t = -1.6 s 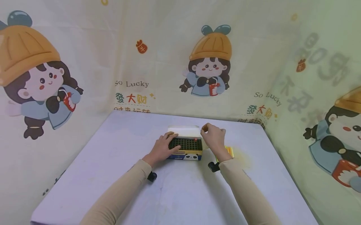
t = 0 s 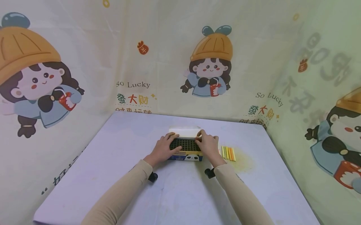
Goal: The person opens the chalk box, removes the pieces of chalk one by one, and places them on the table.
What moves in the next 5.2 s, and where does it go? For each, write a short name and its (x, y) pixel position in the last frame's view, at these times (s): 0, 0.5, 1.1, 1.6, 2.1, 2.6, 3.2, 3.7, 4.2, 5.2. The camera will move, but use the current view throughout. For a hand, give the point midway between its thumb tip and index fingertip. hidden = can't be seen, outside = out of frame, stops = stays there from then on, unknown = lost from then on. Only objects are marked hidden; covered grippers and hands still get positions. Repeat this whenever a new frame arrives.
red chalk stick: (196, 139) (196, 139) (198, 138) (201, 136) (205, 135) (209, 135) (216, 133) (222, 133) (227, 133) (237, 143)
right hand: (197, 140) (196, 141) (199, 133) (202, 129) (206, 128) (210, 127) (216, 128) (221, 130) (227, 132) (237, 142)

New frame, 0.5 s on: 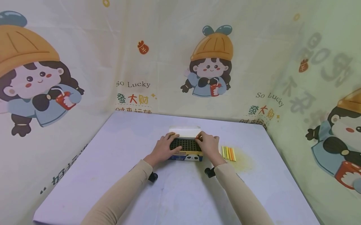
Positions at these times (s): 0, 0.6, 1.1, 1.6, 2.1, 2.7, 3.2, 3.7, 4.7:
red chalk stick: (196, 139) (198, 138) (201, 136) (205, 135) (210, 135) (217, 133) (222, 133) (228, 134) (237, 143)
right hand: (196, 141) (199, 133) (202, 129) (206, 128) (210, 127) (216, 128) (222, 130) (227, 132) (238, 142)

